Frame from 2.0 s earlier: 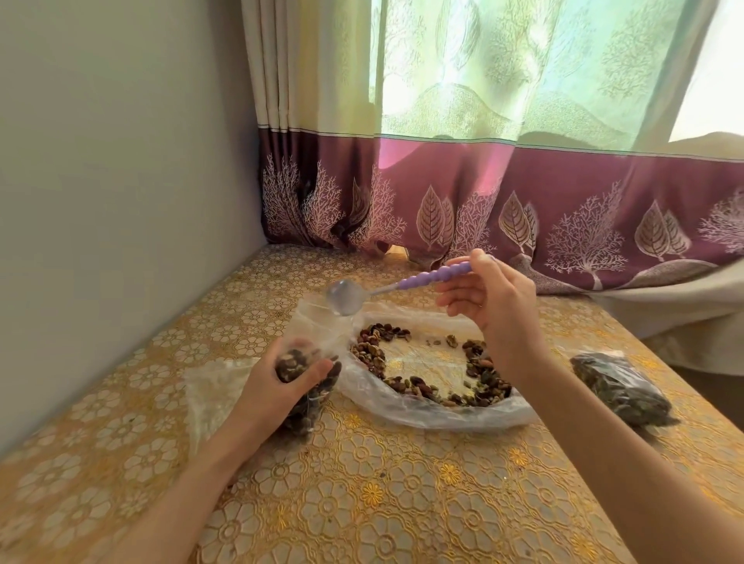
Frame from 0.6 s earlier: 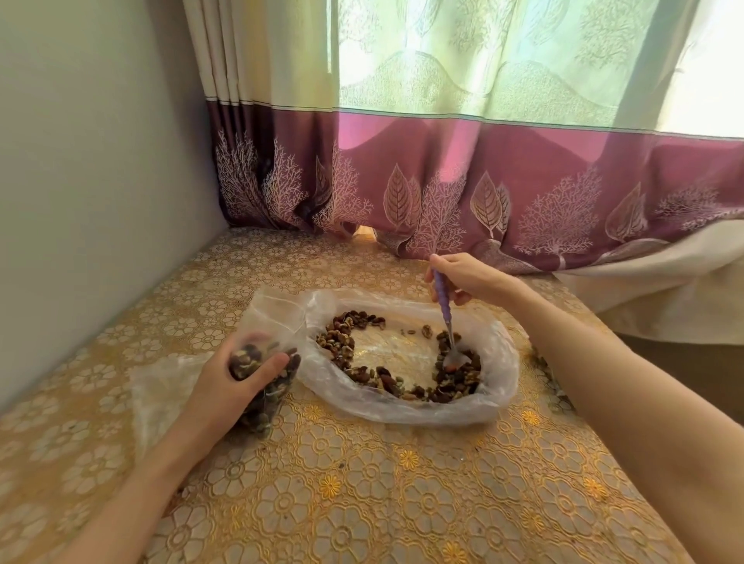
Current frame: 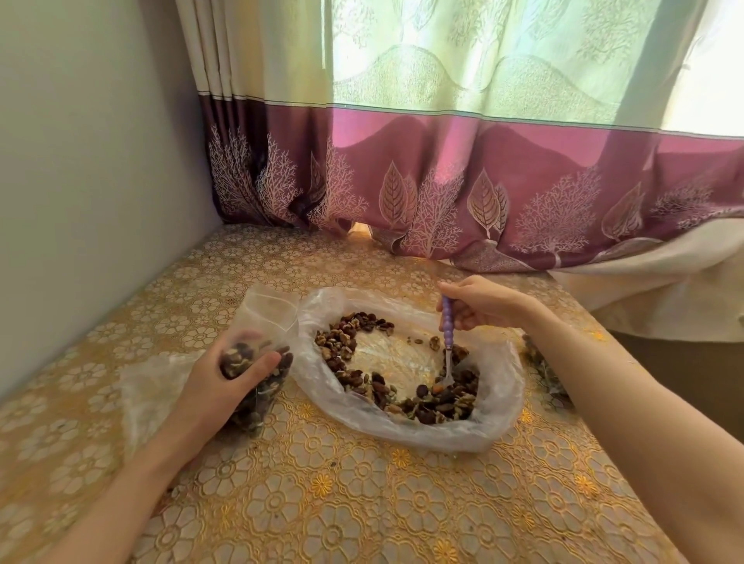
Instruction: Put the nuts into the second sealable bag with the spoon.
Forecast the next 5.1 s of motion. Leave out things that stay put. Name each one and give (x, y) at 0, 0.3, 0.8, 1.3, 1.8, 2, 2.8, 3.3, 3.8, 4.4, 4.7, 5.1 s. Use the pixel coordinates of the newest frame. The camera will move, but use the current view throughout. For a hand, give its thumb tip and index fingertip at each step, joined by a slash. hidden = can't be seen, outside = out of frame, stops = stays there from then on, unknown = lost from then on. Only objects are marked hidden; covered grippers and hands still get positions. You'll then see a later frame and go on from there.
metal spoon with purple handle: (449, 340) (445, 338) (438, 297) (360, 251) (322, 241) (376, 243) (459, 333) (462, 363) (459, 350) (438, 279) (384, 250) (326, 260)
clear sealable bag of mixed nuts: (257, 362) (256, 361) (296, 386) (293, 385) (281, 388) (281, 387) (285, 388) (287, 387) (289, 388) stops
left hand: (277, 358)/(268, 334) (277, 355)/(268, 331) (319, 378)/(307, 348) (317, 374)/(307, 346) (313, 361)/(299, 350) (299, 367)/(300, 343) (302, 365)/(305, 353) (302, 365)/(305, 348) (312, 368)/(303, 348) (307, 370)/(307, 350) (308, 370)/(307, 348) (308, 368)/(303, 344)
right hand: (436, 286)/(439, 312) (443, 283)/(444, 308) (460, 247)/(451, 269) (375, 180)/(369, 215) (319, 140)/(325, 192) (398, 157)/(392, 195) (457, 259)/(452, 289) (450, 303)/(458, 334) (466, 292)/(463, 322) (465, 229)/(455, 253) (416, 190)/(402, 220) (332, 164)/(330, 216)

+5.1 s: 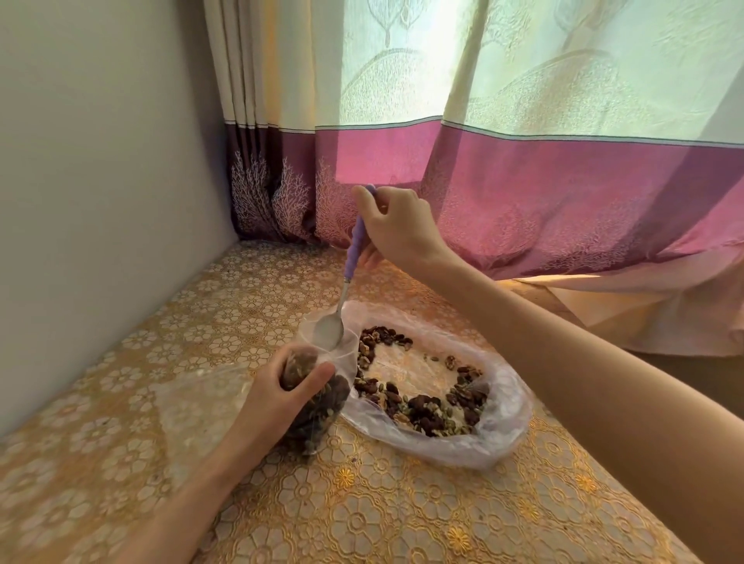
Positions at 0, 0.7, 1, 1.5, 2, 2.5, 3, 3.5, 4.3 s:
metal spoon with purple handle: (349, 274) (451, 323) (454, 342) (449, 373) (453, 353) (430, 282) (374, 274) (449, 303) (462, 377)
left hand: (333, 370)/(325, 351) (322, 361)/(314, 354) (325, 358)/(321, 364) (332, 364)/(333, 350) (349, 405)/(340, 360) (349, 411)/(337, 362) (349, 408)/(336, 367) stops
right hand: (356, 192)/(353, 236) (477, 256)/(468, 284) (481, 280)/(472, 308) (464, 312)/(462, 341) (483, 303)/(473, 328) (465, 229)/(452, 257) (390, 192)/(386, 235) (485, 240)/(470, 271) (466, 317)/(468, 346)

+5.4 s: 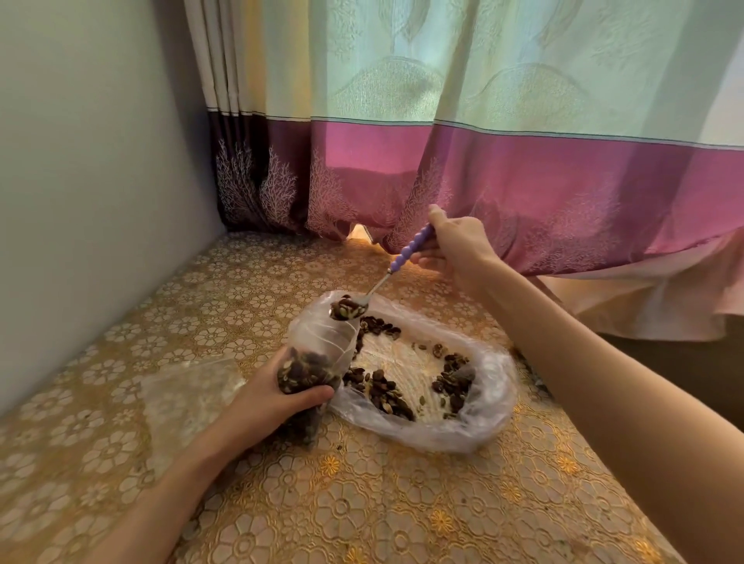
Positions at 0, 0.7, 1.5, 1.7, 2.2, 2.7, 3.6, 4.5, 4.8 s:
metal spoon with purple handle: (393, 267) (401, 269) (454, 377) (442, 370) (441, 364) (421, 295) (430, 310) (405, 370) (403, 369)
clear sealable bag of mixed nuts: (313, 373) (314, 372) (313, 373) (312, 375) (313, 373) (311, 372) (288, 365) stops
left hand: (334, 395)/(322, 359) (335, 395)/(322, 352) (334, 395)/(321, 354) (333, 397)/(320, 359) (333, 397)/(320, 358) (334, 395)/(319, 355) (316, 369)/(297, 338) (318, 381)/(303, 333) (294, 398)/(299, 329)
right hand: (428, 208)/(413, 240) (448, 205)/(434, 236) (496, 316)/(481, 347) (487, 320)/(472, 347) (493, 322)/(471, 348) (485, 256)/(459, 280) (500, 279)/(471, 295) (458, 328)/(439, 352) (462, 332)/(437, 359)

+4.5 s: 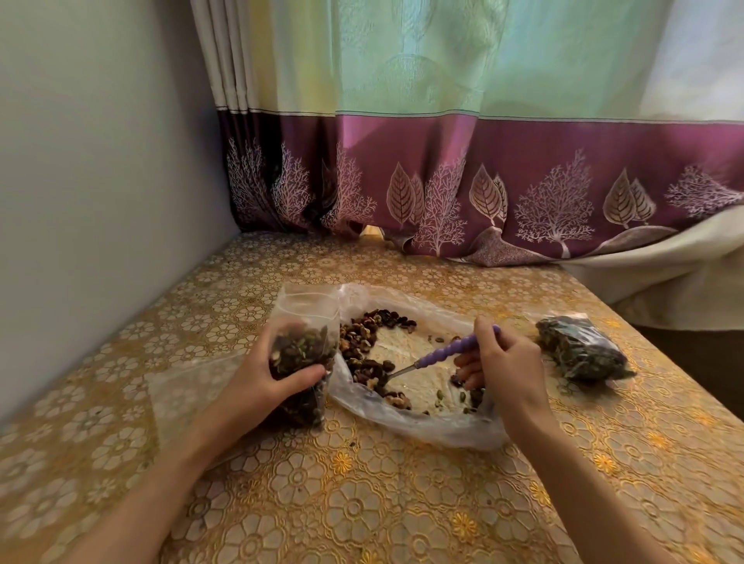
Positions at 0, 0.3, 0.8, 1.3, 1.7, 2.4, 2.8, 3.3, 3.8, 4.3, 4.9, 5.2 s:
metal spoon with purple handle: (422, 363) (420, 362) (444, 334) (435, 297) (398, 299) (444, 334) (444, 342) (442, 344) (397, 355) (426, 312) (362, 276) (378, 270)
clear sealable bag of mixed nuts: (302, 358) (302, 359) (322, 372) (326, 376) (327, 378) (298, 361) stops
left hand: (329, 374)/(313, 325) (305, 393)/(309, 321) (335, 410)/(334, 346) (339, 382)/(343, 354) (335, 393)/(345, 356) (320, 357)/(314, 326) (313, 358)/(313, 328) (314, 358)/(312, 329) (325, 361)/(313, 327) (317, 363)/(314, 332) (317, 358)/(312, 327) (316, 355)/(312, 328)
right hand: (479, 316)/(458, 343) (482, 321)/(457, 350) (514, 305)/(485, 327) (512, 270)/(476, 291) (477, 266)/(441, 289) (507, 289)/(483, 310) (492, 292)/(474, 316) (496, 299)/(475, 325) (453, 324)/(427, 348) (497, 285)/(466, 306) (432, 234)/(404, 259) (454, 232)/(423, 255)

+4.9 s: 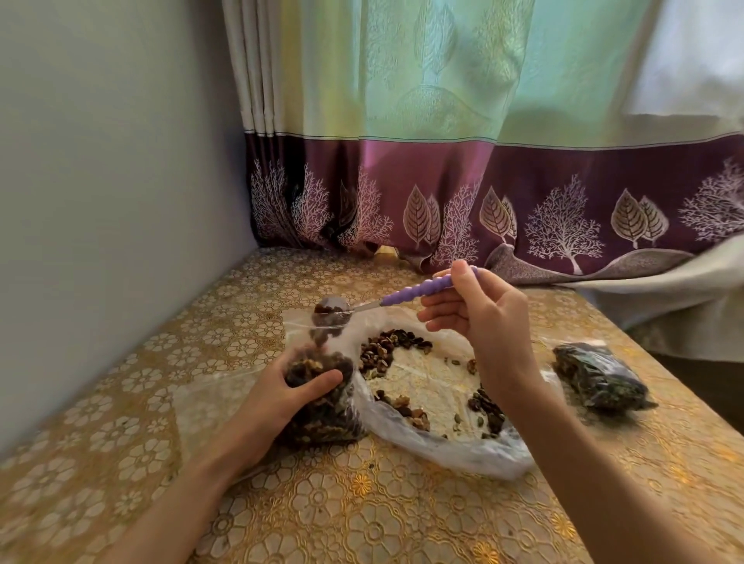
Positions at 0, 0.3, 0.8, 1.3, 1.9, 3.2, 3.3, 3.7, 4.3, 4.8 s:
metal spoon with purple handle: (388, 300) (403, 294) (449, 341) (404, 354) (435, 325) (437, 298) (441, 312) (436, 333) (433, 334) (417, 278)
clear sealable bag of mixed nuts: (320, 383) (320, 381) (320, 379) (321, 379) (321, 381) (310, 365) (315, 372) stops
left hand: (341, 379)/(335, 347) (340, 376)/(335, 348) (338, 370)/(332, 349) (336, 371)/(331, 348) (338, 375)/(330, 348) (324, 357)/(313, 332) (332, 366)/(321, 336) (328, 364)/(319, 339) (332, 361)/(319, 338) (334, 374)/(316, 339)
right hand: (457, 262)/(429, 285) (479, 260)/(447, 282) (494, 297)/(477, 318) (453, 324)/(431, 346) (498, 298)/(473, 318) (504, 263)/(475, 286) (499, 275)/(477, 299) (478, 296)/(462, 318) (486, 316)/(464, 332) (489, 247)/(458, 271)

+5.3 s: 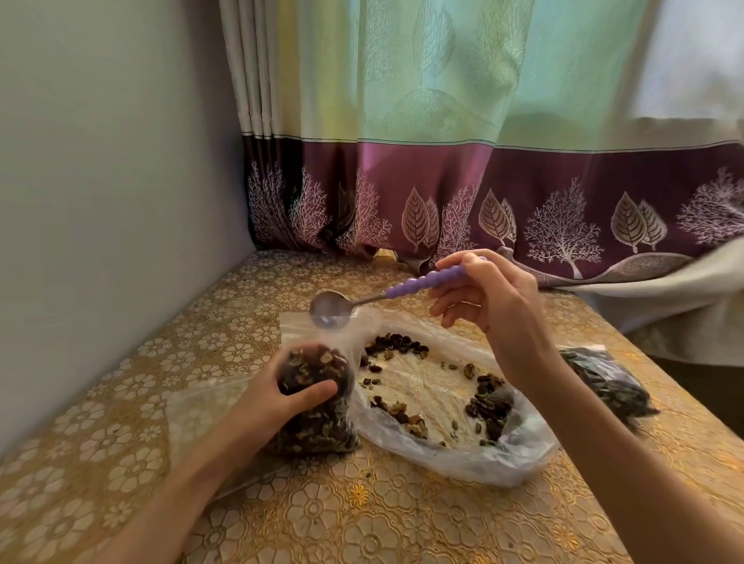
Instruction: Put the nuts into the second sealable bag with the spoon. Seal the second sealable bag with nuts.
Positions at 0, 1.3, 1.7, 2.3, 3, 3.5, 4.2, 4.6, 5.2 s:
metal spoon with purple handle: (392, 293) (536, 419) stops
clear sealable bag of mixed nuts: (317, 387) (369, 407) (374, 424) (382, 438) (382, 441) (381, 441) (381, 442) (382, 446) (381, 449)
left hand: (341, 396)/(328, 346) (376, 412)/(382, 368) (385, 413)/(388, 381) (346, 376)/(361, 359) (334, 381)/(347, 369) (344, 386)/(343, 379) (356, 387)/(364, 383) (371, 393)/(375, 389) (382, 395)/(384, 394)
right hand: (463, 261)/(435, 270) (439, 374)/(442, 356) (384, 426)/(376, 383) (429, 383)/(402, 386) (436, 382)/(418, 373) (424, 388)/(416, 382) (408, 384)/(403, 384) (397, 387)/(395, 389) (391, 393)/(388, 394)

